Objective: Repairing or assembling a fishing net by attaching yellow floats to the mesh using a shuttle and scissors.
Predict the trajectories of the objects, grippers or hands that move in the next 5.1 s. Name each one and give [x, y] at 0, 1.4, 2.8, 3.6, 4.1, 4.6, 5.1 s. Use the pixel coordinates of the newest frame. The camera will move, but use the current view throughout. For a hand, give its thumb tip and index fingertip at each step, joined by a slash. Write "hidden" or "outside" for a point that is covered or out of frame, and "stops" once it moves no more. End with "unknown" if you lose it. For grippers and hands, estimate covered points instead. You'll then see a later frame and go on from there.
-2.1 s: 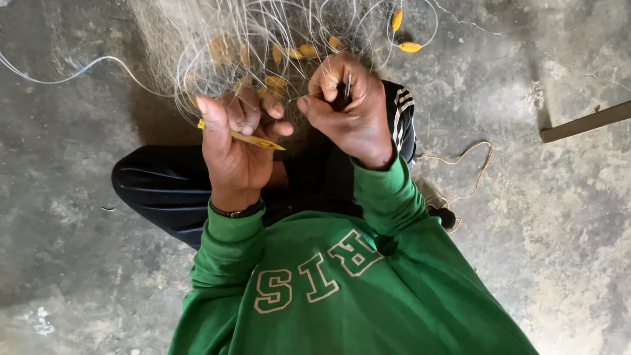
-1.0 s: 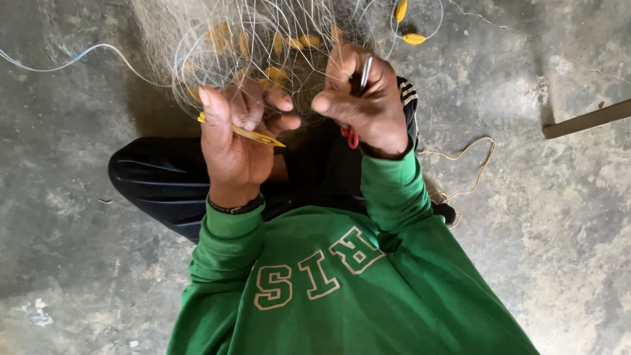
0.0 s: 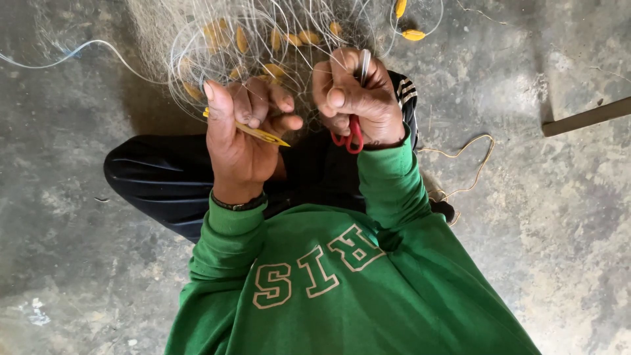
yellow netting shuttle: [247, 129] [246, 125] [243, 135] [241, 138] [235, 142] [256, 155] [257, 151]
small red-handled scissors: [356, 108] [360, 103] [345, 103] [340, 102] [351, 103] [353, 105] [395, 138]
clear fishing net with yellow floats: [268, 41] [268, 43] [260, 48] [265, 48] [244, 54] [249, 54] [257, 57]
left hand: [208, 89]/[249, 122] [207, 90]/[259, 110] [206, 90]/[249, 125] [194, 93]/[229, 132] [189, 100]/[235, 131] [214, 113]/[270, 140] [216, 110]/[255, 149]
right hand: [328, 96]/[349, 97] [350, 67]/[358, 80] [298, 97]/[297, 89] [296, 96]/[297, 100] [314, 77]/[312, 68] [335, 69]/[330, 63] [444, 91]/[395, 71]

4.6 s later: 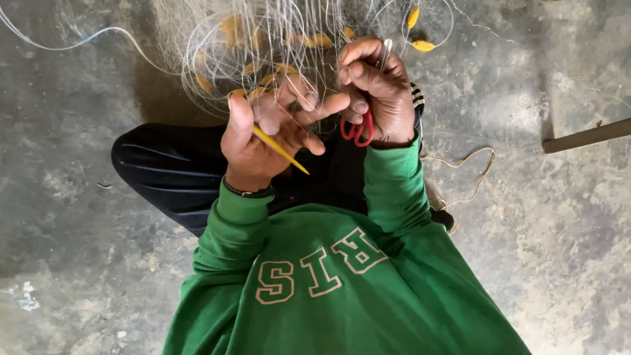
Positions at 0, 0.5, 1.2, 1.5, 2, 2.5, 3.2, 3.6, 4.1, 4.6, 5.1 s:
yellow netting shuttle: [272, 143] [272, 139] [265, 142] [266, 144] [266, 145] [269, 143] [271, 144] [273, 143] [258, 141] [255, 135] [243, 118]
small red-handled scissors: [368, 102] [406, 137] [402, 136] [376, 140] [335, 117] [331, 109] [329, 105] [331, 106] [356, 111] [408, 118] [406, 126]
clear fishing net with yellow floats: [274, 44] [281, 48] [279, 46] [282, 44] [284, 42] [285, 40] [286, 39] [286, 39] [282, 39] [282, 35] [280, 30]
left hand: [236, 99]/[287, 128] [236, 97]/[271, 138] [227, 96]/[258, 147] [223, 96]/[255, 145] [226, 107]/[257, 150] [231, 108]/[263, 150] [235, 115]/[264, 150] [238, 112]/[265, 150] [212, 99]/[253, 143] [220, 84]/[259, 130] [213, 78]/[242, 114]
right hand: [354, 65]/[349, 60] [456, 94]/[410, 72] [445, 90]/[393, 112] [381, 130]/[364, 128] [331, 111]/[335, 117] [329, 104]/[335, 116] [327, 100]/[338, 121] [329, 99]/[341, 126] [350, 109]/[355, 108] [432, 88]/[420, 100] [438, 103]/[422, 110]

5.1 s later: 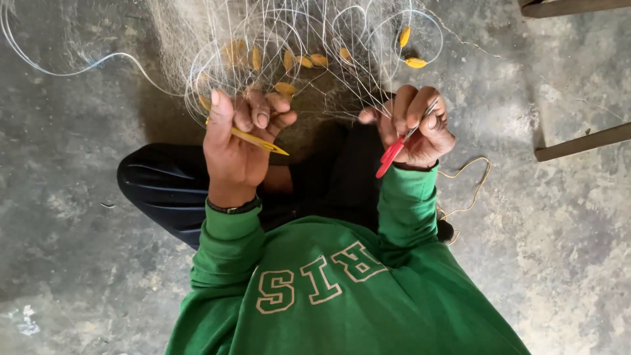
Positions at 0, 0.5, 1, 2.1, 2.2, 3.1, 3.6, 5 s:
yellow netting shuttle: [247, 137] [260, 150] [264, 157] [278, 153] [276, 152] [280, 156] [277, 150] [283, 156]
small red-handled scissors: [403, 141] [397, 145] [375, 144] [393, 115] [389, 124] [328, 124] [323, 120] [337, 121]
clear fishing net with yellow floats: [282, 56] [285, 59] [286, 63] [279, 64] [279, 64] [273, 66] [272, 66] [269, 63]
left hand: [219, 101]/[247, 134] [223, 124]/[254, 140] [220, 120]/[243, 148] [239, 121]/[278, 136] [239, 120]/[278, 134] [244, 132]/[280, 139] [240, 119]/[276, 130] [248, 125]/[284, 147]
right hand: [432, 119]/[417, 126] [423, 120]/[408, 127] [398, 116]/[384, 125] [406, 108]/[408, 107] [398, 116]/[397, 121] [325, 123]/[324, 127] [325, 115]/[322, 123] [337, 120]/[352, 137]

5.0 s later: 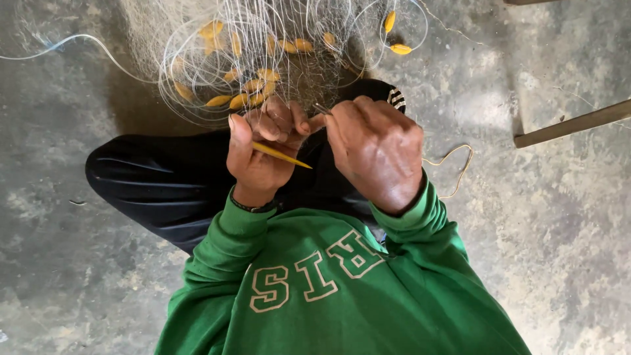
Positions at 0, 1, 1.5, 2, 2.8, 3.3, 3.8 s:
yellow netting shuttle: [272, 152] [261, 176] [263, 203] [273, 191] [303, 197] [301, 186] [298, 180]
small red-handled scissors: [329, 113] [398, 167] [385, 189] [376, 182] [370, 169] [410, 161] [366, 163]
clear fishing net with yellow floats: [254, 51] [280, 69] [284, 83] [294, 65] [303, 73] [298, 62] [300, 55]
left hand: [233, 118]/[273, 142] [215, 136]/[256, 143] [217, 162]/[261, 174] [235, 154]/[273, 166] [267, 165]/[312, 166] [269, 151]/[312, 156] [262, 152]/[303, 153]
right hand: [329, 113]/[345, 131] [418, 152]/[402, 157] [402, 174]/[390, 175] [393, 165]/[376, 168] [384, 146]/[367, 149] [427, 155]/[415, 144] [373, 159]/[375, 171]

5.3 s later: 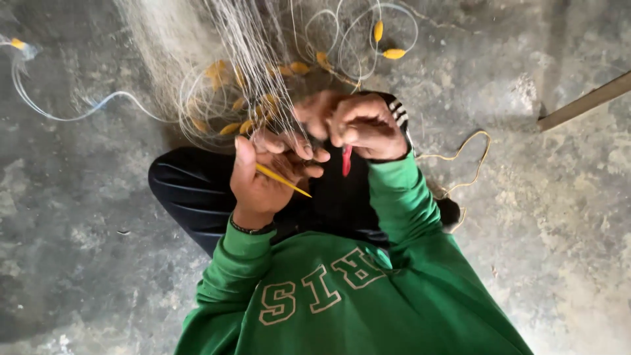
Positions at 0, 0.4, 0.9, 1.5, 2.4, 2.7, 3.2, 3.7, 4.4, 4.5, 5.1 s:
yellow netting shuttle: [276, 177] [261, 175] [251, 167] [249, 184] [247, 190] [253, 190] [247, 187] [247, 187] [243, 184] [239, 180] [238, 162]
small red-handled scissors: [348, 148] [384, 150] [374, 140] [354, 153] [346, 156] [339, 144] [295, 154] [293, 146] [330, 146] [325, 145] [374, 140]
clear fishing net with yellow floats: [251, 67] [257, 62] [252, 57] [235, 63] [235, 65] [233, 65] [239, 61] [234, 64] [233, 66] [232, 65] [246, 64]
left hand: [238, 146]/[277, 151] [217, 148]/[255, 156] [204, 148]/[245, 155] [197, 165]/[241, 179] [193, 174]/[240, 184] [198, 181]/[252, 185] [189, 169]/[242, 179] [191, 167]/[246, 177] [185, 160]/[237, 174] [188, 150]/[234, 167] [198, 132]/[236, 146]
right hand: [350, 135]/[343, 141] [406, 126]/[394, 137] [393, 117]/[383, 128] [368, 129]/[360, 141] [358, 131]/[347, 140] [337, 136]/[334, 130] [292, 156]/[295, 153] [287, 149]/[288, 148] [332, 135]/[322, 143] [329, 129]/[320, 136] [390, 122]/[374, 131]

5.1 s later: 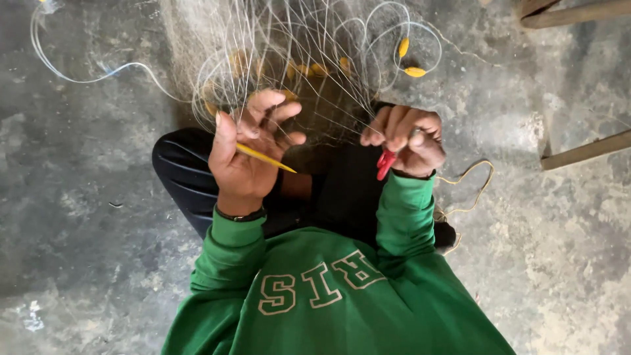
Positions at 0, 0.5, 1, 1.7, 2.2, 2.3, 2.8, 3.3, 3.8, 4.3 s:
yellow netting shuttle: [257, 156] [265, 152] [263, 155] [248, 146] [245, 154] [247, 155] [245, 149] [244, 140] [250, 138] [249, 136]
small red-handled scissors: [394, 155] [408, 149] [408, 152] [397, 155] [395, 156] [396, 155] [395, 154] hidden hidden hidden
clear fishing net with yellow floats: [282, 59] [284, 63] [285, 66] [270, 64] [270, 66] [271, 65] [273, 65] [241, 63] stops
left hand: [222, 120]/[259, 140] [233, 117]/[265, 133] [233, 120]/[267, 130] [279, 117]/[258, 137] [289, 131]/[256, 158] [292, 132]/[260, 158] [281, 129]/[249, 150] [264, 112]/[237, 136] [260, 109]/[240, 131] [257, 108]/[242, 126]
right hand: [414, 139]/[396, 146] [435, 126]/[417, 137] [435, 128]/[419, 139] [422, 130]/[408, 142] [419, 131]/[405, 143] [419, 131]/[406, 143] [418, 129]/[403, 140] [336, 171]/[333, 174] [265, 191]/[276, 200] [307, 166]/[302, 167]

